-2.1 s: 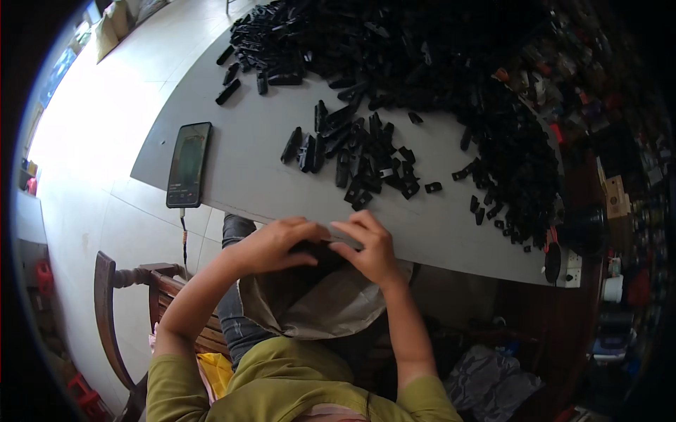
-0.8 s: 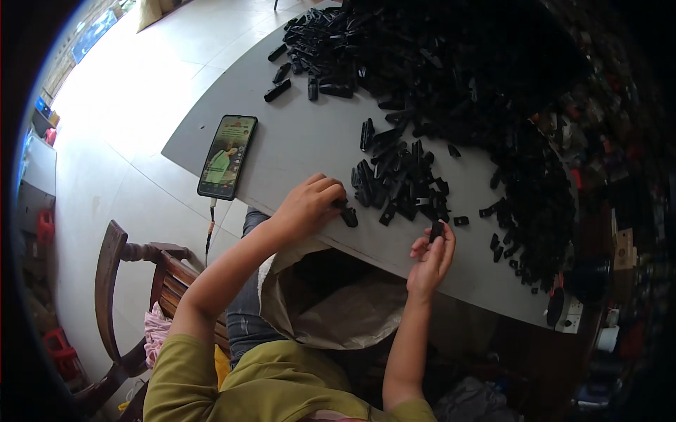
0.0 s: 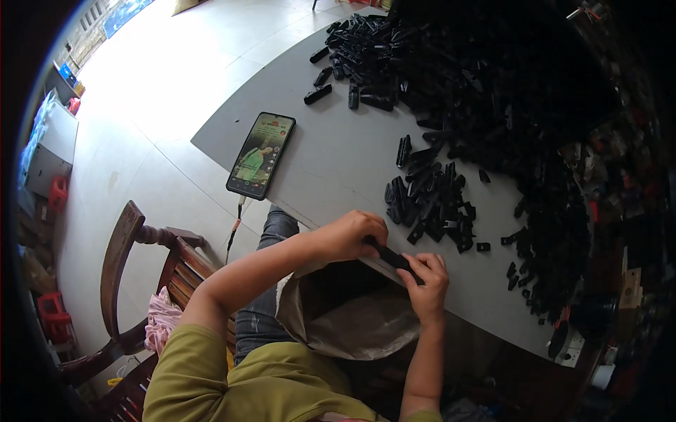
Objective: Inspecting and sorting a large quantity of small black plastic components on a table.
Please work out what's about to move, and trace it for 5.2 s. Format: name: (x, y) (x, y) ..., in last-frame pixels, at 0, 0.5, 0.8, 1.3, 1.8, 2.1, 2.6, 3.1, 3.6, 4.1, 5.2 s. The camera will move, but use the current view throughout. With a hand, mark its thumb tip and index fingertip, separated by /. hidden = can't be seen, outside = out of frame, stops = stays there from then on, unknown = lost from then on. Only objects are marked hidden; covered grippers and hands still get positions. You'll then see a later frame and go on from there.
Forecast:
long black plastic shell: hidden hidden hidden hidden (392, 206) (394, 209) (398, 240) (409, 253) (414, 266) stops
long black plastic shell: hidden hidden hidden hidden hidden hidden (399, 195) (399, 195) (390, 202) (391, 239) (396, 238)
small black clip with metal insert: hidden (415, 234) (425, 237) (424, 251) (426, 246) (427, 247) (415, 247) (415, 267) hidden hidden hidden
small black plastic clip: hidden hidden hidden hidden hidden hidden hidden hidden (428, 230) (407, 267) hidden
small black plastic clip: hidden hidden hidden hidden hidden hidden hidden hidden hidden (436, 237) (430, 249)
left hand: (371, 256)/(380, 244) (372, 266)/(381, 255) (369, 262)/(378, 251) (370, 265)/(378, 255) (366, 266)/(376, 255) (378, 216)/(391, 203) (388, 245)/(399, 232) (378, 250)/(389, 241) (377, 200)/(389, 192) (375, 234)/(388, 225) (387, 242)/(397, 230)
right hand: (400, 270)/(406, 254) (405, 233)/(421, 229) (419, 244)/(427, 236) (421, 256)/(432, 245) (383, 273)/(394, 262) (419, 250)/(434, 240) (407, 253)/(417, 243) (400, 264)/(408, 252) (436, 243)/(433, 226) (397, 264)/(412, 254) (425, 250)/(436, 242)

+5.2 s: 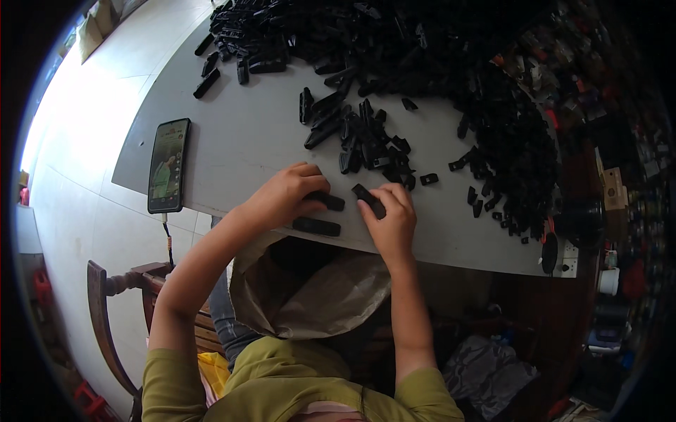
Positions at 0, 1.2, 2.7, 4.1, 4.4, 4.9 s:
long black plastic shell: hidden (342, 157) (329, 186) hidden hidden hidden
long black plastic shell: hidden hidden (324, 129) (331, 208) (333, 207) (339, 209)
small black plastic clip: hidden hidden (347, 212) (357, 210) (347, 199) (361, 197)
left hand: (317, 206)/(324, 190) (337, 166)/(331, 148) (319, 197)/(321, 182) (323, 218)/(324, 202) stops
right hand: (365, 201)/(372, 189) (405, 191)/(418, 184) (342, 194)/(344, 170) (355, 212)/(344, 192) (356, 206)/(352, 191) (367, 197)/(357, 180)

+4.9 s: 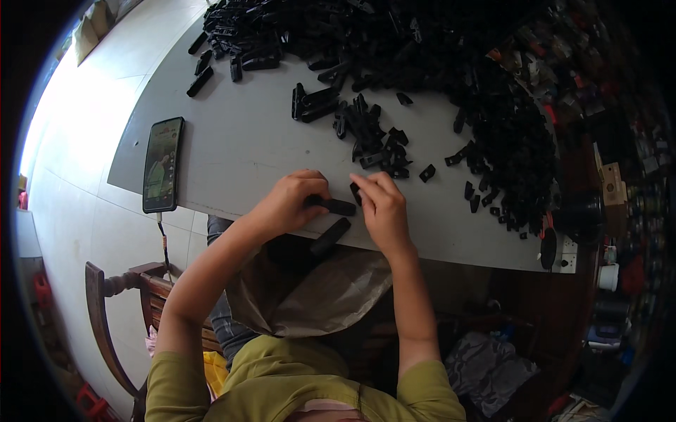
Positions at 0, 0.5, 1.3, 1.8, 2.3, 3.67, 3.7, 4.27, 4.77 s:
long black plastic shell: (319, 111) (319, 111) (319, 111) (321, 148) (332, 208) (342, 226) stops
long black plastic shell: hidden hidden hidden hidden hidden (330, 192) (330, 192) (329, 197) (341, 219)
long black plastic shell: hidden hidden hidden hidden (345, 131) (345, 131) (345, 131) (345, 131) (348, 169)
small black plastic clip: (356, 193) (361, 183) (361, 221) hidden hidden hidden hidden hidden hidden
small black plastic clip: hidden hidden hidden (362, 192) (360, 213) hidden hidden hidden hidden
small black plastic clip: hidden hidden hidden hidden hidden (361, 170) (361, 170) (361, 170) (380, 181)
left hand: (321, 213)/(324, 199) (342, 189)/(346, 173) (323, 221)/(334, 208) (309, 157)/(312, 141) (321, 210)/(330, 199) (318, 198)/(327, 182) (318, 199)/(327, 183) (322, 201)/(332, 190) (333, 169)/(337, 156)
right hand: (362, 193)/(352, 176) (359, 185)/(357, 169) (346, 221)/(347, 205) (360, 194)/(367, 181) (346, 216)/(355, 201) (355, 206)/(359, 190) (352, 207)/(357, 190) (342, 207)/(351, 192) (371, 181)/(379, 171)

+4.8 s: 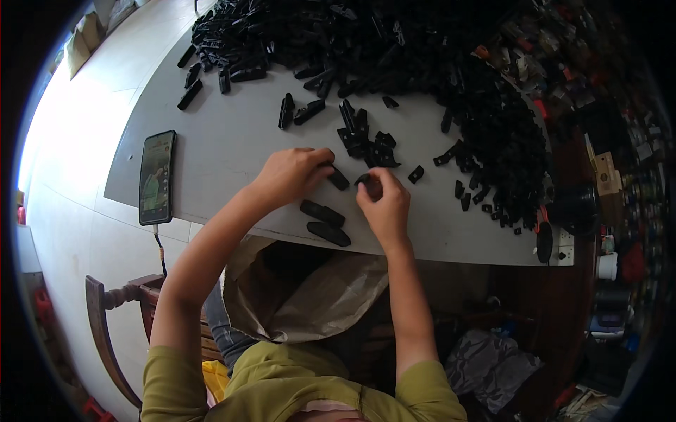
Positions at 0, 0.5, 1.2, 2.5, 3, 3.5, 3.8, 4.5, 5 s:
long black plastic shell: (335, 175) (332, 196) (340, 209) hidden hidden hidden hidden hidden hidden
long black plastic shell: (286, 112) (286, 112) (280, 132) (338, 213) stops
long black plastic shell: (308, 112) (308, 112) (308, 112) (319, 114) (338, 182) (339, 187) (326, 188) (344, 200) (344, 200)
small black plastic clip: (369, 185) (365, 205) hidden hidden hidden hidden hidden hidden hidden
small black plastic clip: hidden (374, 165) (378, 184) hidden hidden hidden hidden hidden hidden
small black plastic clip: (416, 174) (416, 174) (416, 174) (416, 174) (379, 186) (376, 196) (358, 192) hidden hidden
left hand: (322, 175)/(325, 163) (316, 201)/(322, 187) (277, 144)/(275, 128) (310, 148)/(322, 131) (329, 178)/(334, 165) (322, 190)/(331, 178) (323, 196)/(330, 183) (177, 173)/(188, 145) (282, 162)/(290, 139)
right hand: (360, 185)/(367, 175) (355, 212)/(358, 198) (371, 183)/(378, 174) (409, 173)/(424, 168) (374, 191)/(380, 179) (362, 200)/(365, 186) (349, 192)/(352, 176) (385, 178)/(387, 164) (390, 178)/(394, 166)

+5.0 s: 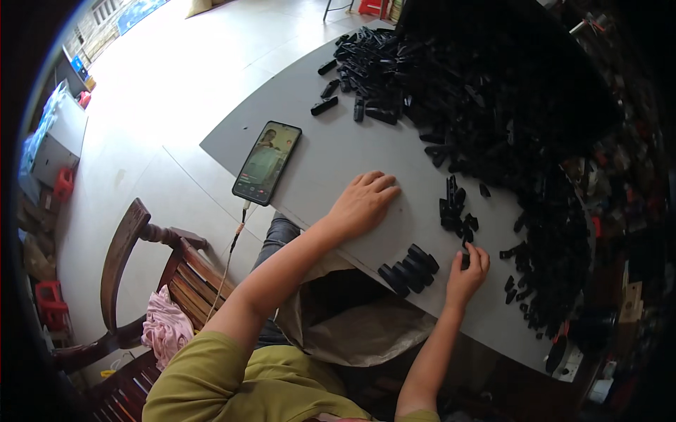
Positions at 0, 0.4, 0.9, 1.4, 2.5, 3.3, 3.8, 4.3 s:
left hand: (384, 204)/(398, 188) (384, 204)/(398, 190) (254, 157)/(255, 130) (258, 139)/(264, 121) (256, 142)/(266, 123) (258, 151)/(267, 124) (259, 146)/(267, 125) (256, 138)/(266, 126)

